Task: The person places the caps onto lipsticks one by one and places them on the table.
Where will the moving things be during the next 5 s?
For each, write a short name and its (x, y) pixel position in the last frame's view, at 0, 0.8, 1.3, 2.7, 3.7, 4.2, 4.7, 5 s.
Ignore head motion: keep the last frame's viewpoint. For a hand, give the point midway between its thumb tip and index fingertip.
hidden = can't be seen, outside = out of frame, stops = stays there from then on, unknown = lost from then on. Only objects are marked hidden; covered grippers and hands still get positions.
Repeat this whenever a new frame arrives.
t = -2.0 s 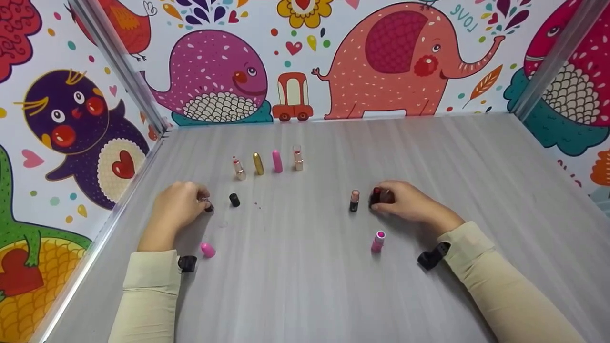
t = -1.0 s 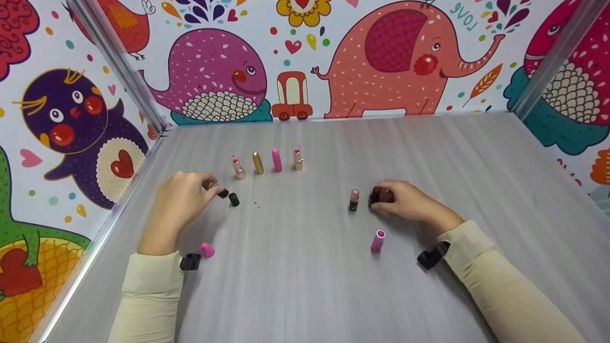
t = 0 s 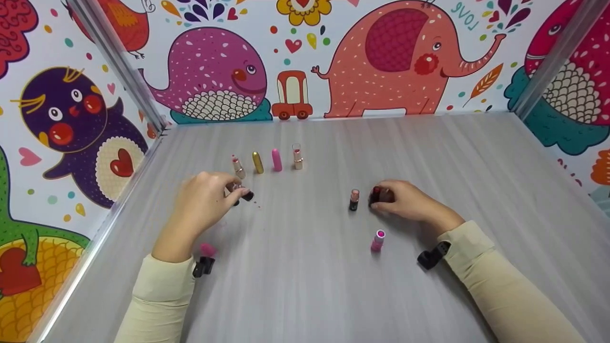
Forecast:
clear patterned lipstick cap: (244, 192) (256, 198) (261, 201) (262, 200) (270, 193) (276, 189) stops
black lipstick with red tip: (376, 197) (376, 197) (376, 197) (379, 191) (379, 178) (371, 181) stops
left hand: (244, 194) (256, 200) (261, 203) (263, 203) (270, 196) (276, 193) stops
right hand: (372, 207) (373, 208) (373, 208) (378, 204) (378, 192) (371, 194) stops

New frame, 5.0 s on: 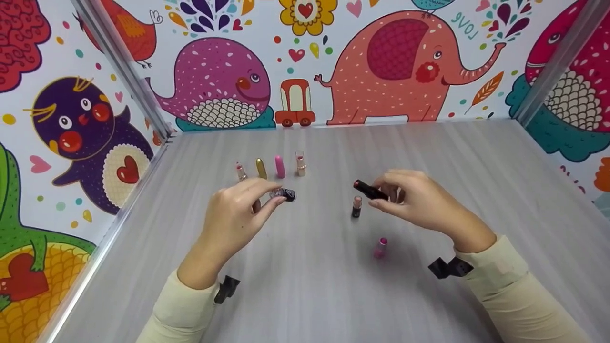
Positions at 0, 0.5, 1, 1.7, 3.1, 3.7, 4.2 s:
clear patterned lipstick cap: (283, 194) (287, 193) (287, 190) (301, 196) (315, 203) (327, 215) (327, 216)
black lipstick with red tip: (370, 191) (370, 190) (370, 191) (355, 200) (349, 203) (350, 213) (351, 215)
left hand: (283, 198) (286, 198) (287, 195) (296, 201) (311, 209) (321, 223) (324, 225)
right hand: (371, 204) (372, 204) (372, 205) (355, 211) (349, 214) (344, 222) (343, 222)

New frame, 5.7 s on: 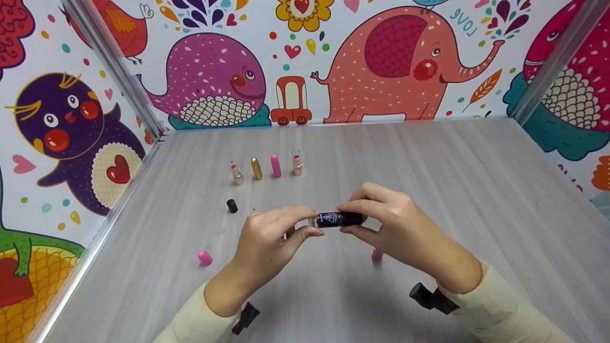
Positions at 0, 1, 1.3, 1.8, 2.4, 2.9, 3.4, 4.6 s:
clear patterned lipstick cap: (324, 220) (327, 228) (339, 208) (350, 194) (355, 189) (362, 180) (357, 184) (341, 150)
black lipstick with red tip: (350, 219) (349, 231) (353, 213) (356, 200) (360, 195) (366, 187) (361, 190) (340, 161)
pink lipstick cap: (204, 257) (204, 257) (204, 257) (204, 257) (204, 257) (204, 257) (226, 247) (239, 234)
left hand: (320, 230) (321, 231) (281, 206) (235, 195) (208, 256) (209, 262) (226, 250) (237, 230)
right hand: (339, 224) (329, 235) (339, 221) (349, 208) (353, 204) (359, 196) (356, 201) (339, 164)

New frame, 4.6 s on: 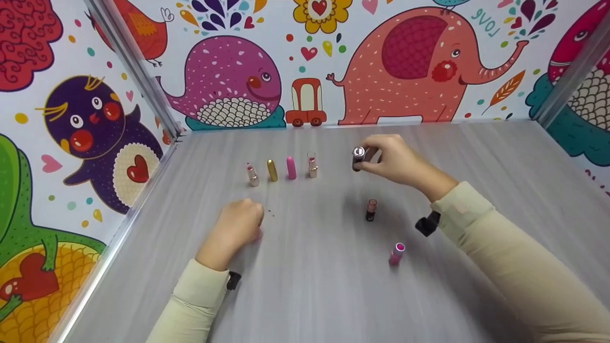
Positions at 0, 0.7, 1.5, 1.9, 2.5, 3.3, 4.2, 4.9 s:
clear patterned lipstick cap: (358, 153) (334, 153) (338, 156) stops
black lipstick with red tip: (357, 164) (333, 164) (337, 167) stops
right hand: (356, 167) (333, 166) (336, 164) (354, 156) (390, 190) (407, 232) (388, 263) (387, 264)

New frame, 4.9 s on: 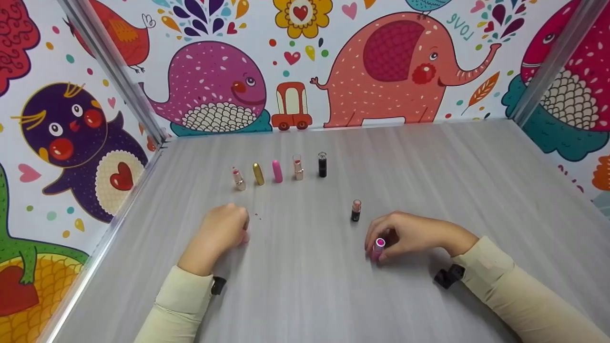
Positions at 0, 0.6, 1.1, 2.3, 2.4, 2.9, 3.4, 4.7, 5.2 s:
pink lipstick cap: hidden hidden (243, 230) (273, 201) (275, 202) (286, 208) (299, 217) (321, 233) (324, 236)
pink lipstick with silver collar: (377, 250) (378, 242) (376, 234) (371, 225) (370, 226) (366, 229) (362, 236) (359, 243) (358, 246)
left hand: (241, 238) (241, 237) (241, 233) (275, 210) (276, 210) (287, 216) (299, 226) (322, 242) (325, 245)
right hand: (373, 262) (373, 254) (374, 247) (366, 237) (365, 237) (363, 243) (358, 248) (356, 256) (356, 257)

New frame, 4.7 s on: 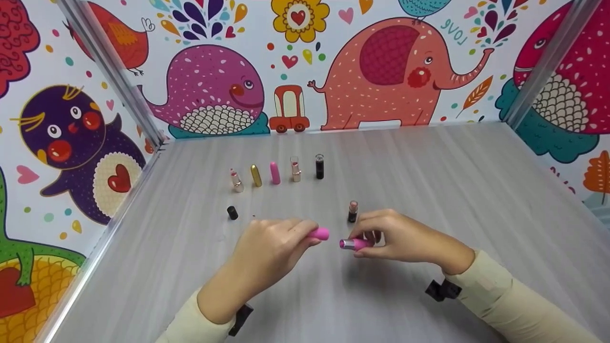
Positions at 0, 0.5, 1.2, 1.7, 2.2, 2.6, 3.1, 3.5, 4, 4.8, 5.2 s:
pink lipstick cap: (318, 233) (321, 236) (332, 246) (334, 249) (340, 255) (339, 255) (339, 257) (340, 259) (340, 258) (341, 245) (361, 190)
pink lipstick with silver collar: (356, 244) (355, 246) (357, 248) (357, 249) (354, 257) (353, 257) (352, 260) (351, 263) (352, 261) (354, 249) (357, 203)
left hand: (319, 242) (322, 245) (331, 253) (332, 257) (336, 263) (336, 265) (337, 267) (339, 268) (339, 266) (276, 214) (247, 202)
right hand: (353, 256) (353, 257) (352, 259) (350, 261) (341, 267) (342, 270) (342, 272) (340, 272) (340, 270) (342, 257) (351, 206)

